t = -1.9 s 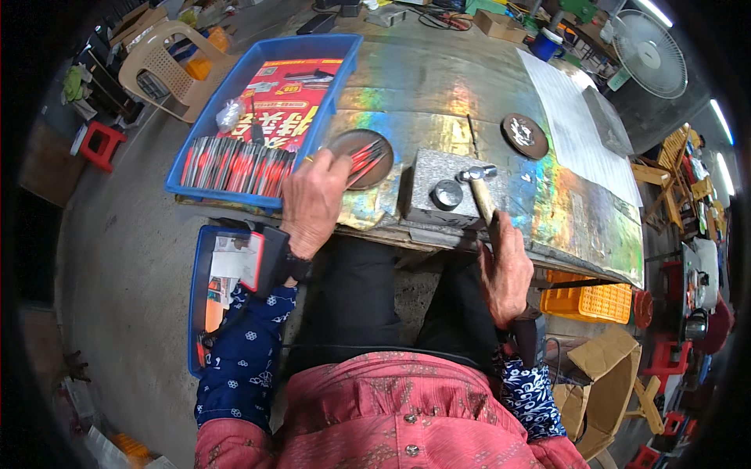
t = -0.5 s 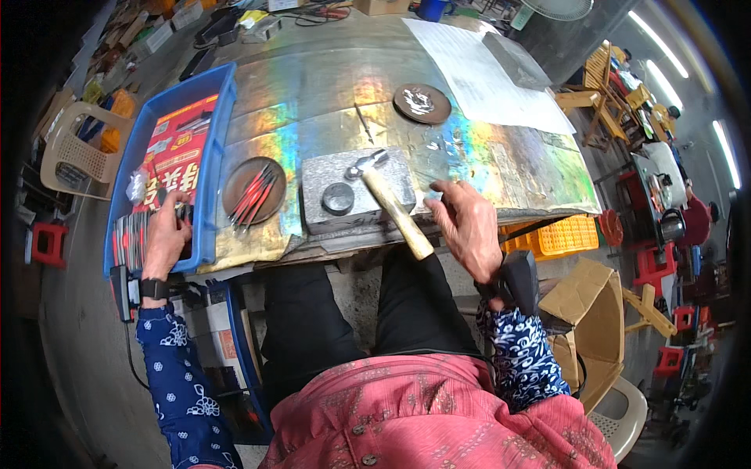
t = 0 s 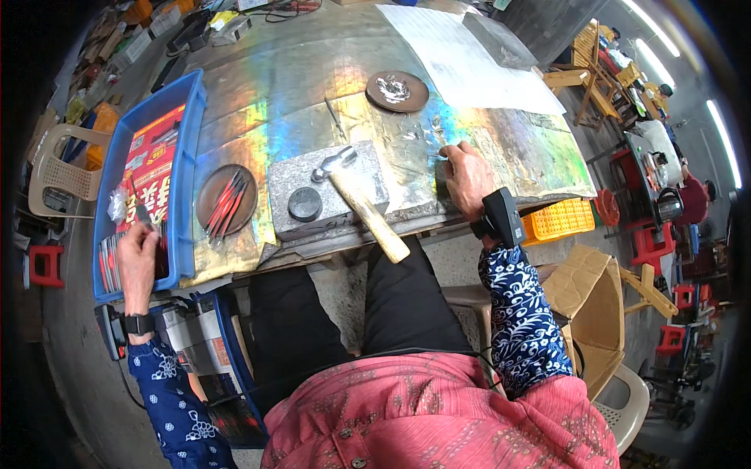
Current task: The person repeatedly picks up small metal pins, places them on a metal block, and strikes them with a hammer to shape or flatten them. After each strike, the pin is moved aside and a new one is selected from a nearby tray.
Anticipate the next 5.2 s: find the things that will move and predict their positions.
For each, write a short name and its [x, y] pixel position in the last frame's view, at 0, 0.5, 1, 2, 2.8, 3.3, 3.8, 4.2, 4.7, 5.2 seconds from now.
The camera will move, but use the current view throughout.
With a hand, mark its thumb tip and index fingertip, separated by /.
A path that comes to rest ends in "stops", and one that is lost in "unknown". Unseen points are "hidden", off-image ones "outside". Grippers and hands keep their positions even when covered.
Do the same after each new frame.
ball-peen hammer with wooden handle: [363, 206] [363, 206] [363, 206] [363, 206] [363, 206] [363, 206] [351, 193] [351, 191] [354, 185] [382, 163]
red and black tweezers: hidden [170, 203] [252, 195] [259, 218] [272, 239] [268, 232] [258, 181] [272, 176] [299, 186] [308, 185]
left hand: [152, 232]/[149, 237] [172, 200]/[176, 192] [256, 197]/[261, 185] [278, 226]/[279, 211] [282, 246]/[284, 230] [285, 238]/[286, 224] [281, 190]/[278, 180] [292, 187]/[288, 178] [306, 197]/[300, 188] [312, 198]/[305, 186]
right hand: [448, 165]/[445, 155] [444, 158]/[442, 156] [447, 157]/[451, 150] [362, 246]/[358, 240] [335, 262]/[336, 258] [334, 254]/[339, 249] [380, 232]/[380, 198] [374, 233]/[377, 196] [390, 213]/[387, 185] [413, 230]/[418, 185]

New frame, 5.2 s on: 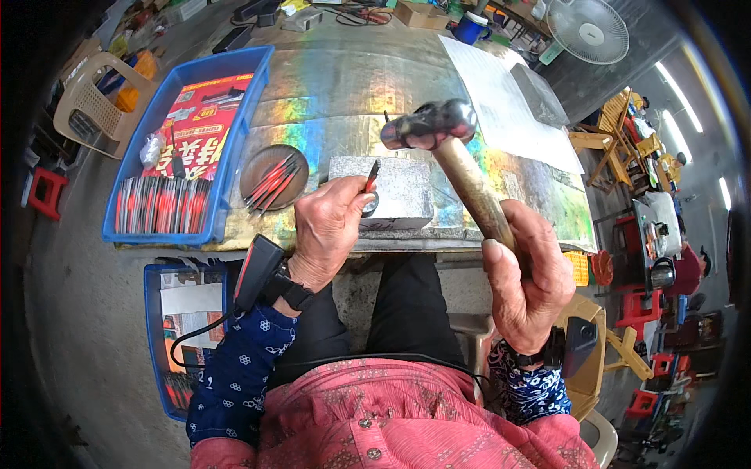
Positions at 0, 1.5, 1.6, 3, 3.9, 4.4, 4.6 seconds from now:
ball-peen hammer with wooden handle: [469, 182] [440, 192] [437, 194] [407, 195] [415, 207] stops
red and black tweezers: [370, 184] [319, 153] [311, 154] hidden hidden hidden hidden
left hand: [369, 197]/[366, 184] [337, 175]/[339, 163] [329, 172]/[330, 158] [198, 179]/[201, 167] [208, 189]/[208, 175] [190, 192]/[196, 168] [187, 194]/[187, 189]
right hand: [475, 239]/[488, 205] [461, 225]/[467, 198] [457, 226]/[463, 199] [420, 238]/[433, 200] [414, 235]/[429, 203] [472, 208]/[475, 202] [479, 202]/[481, 193]

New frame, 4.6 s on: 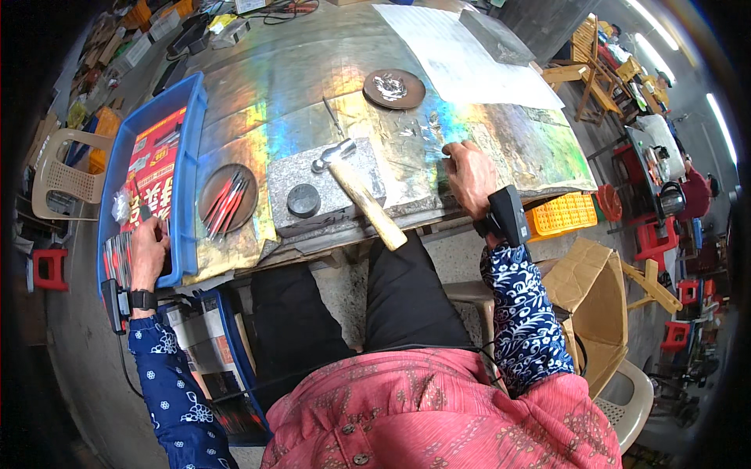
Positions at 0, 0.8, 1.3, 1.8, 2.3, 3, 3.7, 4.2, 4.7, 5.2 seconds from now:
ball-peen hammer with wooden handle: [361, 196] [361, 196] [361, 196] [361, 196] [361, 196] [361, 196] [351, 186] [352, 183] [357, 177] [357, 166]
red and black tweezers: hidden [227, 196] [265, 189] [265, 194] [273, 226] [274, 233] [255, 189] [270, 176] [297, 184] [306, 180]
left hand: [163, 236]/[162, 231] [216, 183]/[218, 170] [273, 195]/[268, 185] [283, 205]/[278, 195] [282, 231]/[292, 218] [283, 237]/[292, 222] [273, 196]/[277, 187] [288, 186]/[289, 179] [298, 190]/[298, 187] [309, 194]/[304, 181]
right hand: [449, 164]/[449, 154] [437, 153]/[439, 146] [432, 172]/[432, 165] [393, 214]/[390, 207] [334, 252]/[333, 245] [334, 251]/[336, 253] [374, 224]/[377, 193] [376, 226]/[378, 186] [388, 214]/[387, 180] [410, 224]/[412, 181]

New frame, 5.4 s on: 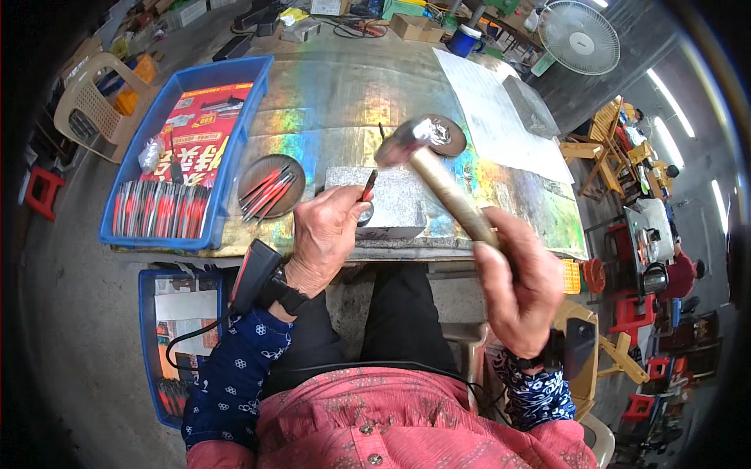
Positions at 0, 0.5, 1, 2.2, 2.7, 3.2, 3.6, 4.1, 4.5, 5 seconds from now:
ball-peen hammer with wooden handle: [446, 190] [428, 184] [432, 196] [405, 205] [402, 203] [402, 202] [412, 211] stops
red and black tweezers: hidden hidden hidden hidden hidden hidden hidden hidden [194, 155] [301, 177]
left hand: [364, 203]/[363, 192] [362, 202]/[362, 192] [361, 203]/[360, 193] [255, 203]/[256, 199] [224, 191]/[233, 175] [202, 201]/[204, 179] [202, 202]/[197, 176] [185, 199]/[180, 198] [201, 162]/[201, 152] [305, 173]/[306, 169]
right hand: [477, 250]/[485, 215] [469, 235]/[468, 201] [468, 239]/[466, 210] [414, 242]/[424, 210] [417, 245]/[428, 208] [421, 244]/[430, 211] [421, 243]/[429, 211] [460, 223]/[463, 215] [466, 208]/[467, 203] [456, 201]/[461, 201]

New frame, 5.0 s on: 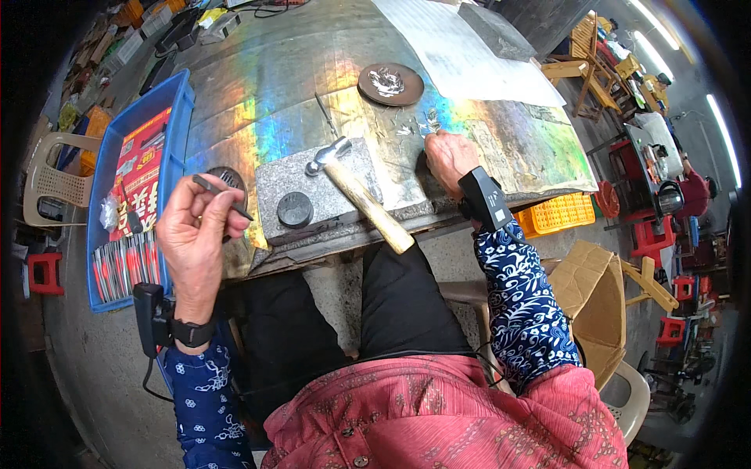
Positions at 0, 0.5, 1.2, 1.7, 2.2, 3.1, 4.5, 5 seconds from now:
ball-peen hammer with wooden handle: [361, 199] [361, 199] [361, 199] [361, 199] [361, 199] [341, 189] [358, 177] [428, 145]
red and black tweezers: [222, 197] [259, 192] [256, 216] [256, 237] [255, 240] [240, 201] [294, 191] [297, 186]
left hand: [225, 190]/[225, 186] [265, 197]/[267, 184] [268, 222]/[271, 208] [265, 243]/[272, 227] [272, 247]/[275, 230] [259, 209]/[260, 196] [298, 199]/[292, 192] [299, 199]/[294, 189]
right hand: [428, 154]/[435, 153] [443, 164]/[447, 159] [358, 248]/[347, 237] [331, 268]/[323, 253] [327, 265]/[326, 254] [362, 224]/[364, 207] [415, 226]/[423, 185] [442, 258]/[440, 188]

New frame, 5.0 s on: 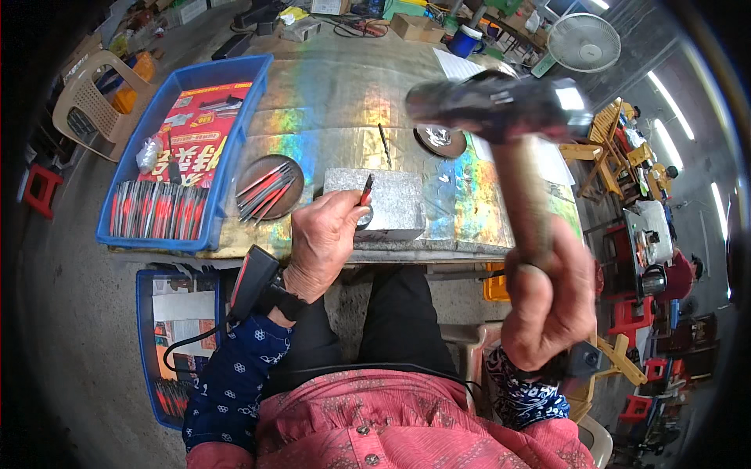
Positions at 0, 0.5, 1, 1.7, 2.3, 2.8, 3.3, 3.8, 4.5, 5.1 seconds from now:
ball-peen hammer with wooden handle: [521, 188] [541, 153] [446, 191] [412, 209] [405, 205] [405, 205] [409, 216] stops
red and black tweezers: [365, 195] [365, 196] [362, 193] [249, 182] hidden hidden hidden hidden hidden hidden
red and black tweezers: hidden hidden hidden hidden hidden hidden hidden hidden [171, 175] [277, 177]
left hand: [363, 206]/[361, 196] [363, 206]/[360, 197] [357, 201]/[359, 192] [260, 193]/[263, 182] [258, 208]/[261, 202] [192, 180]/[198, 170] [173, 201]/[175, 180] [168, 204]/[166, 178] [175, 173]/[175, 172] [281, 178]/[289, 166]
right hand: [500, 258]/[510, 214] [530, 242]/[535, 196] [474, 235]/[476, 207] [437, 241]/[438, 214] [418, 242]/[427, 212] [420, 239]/[428, 213] [420, 237]/[429, 211] [430, 232]/[437, 214] [456, 206]/[461, 203] [451, 200]/[454, 202]

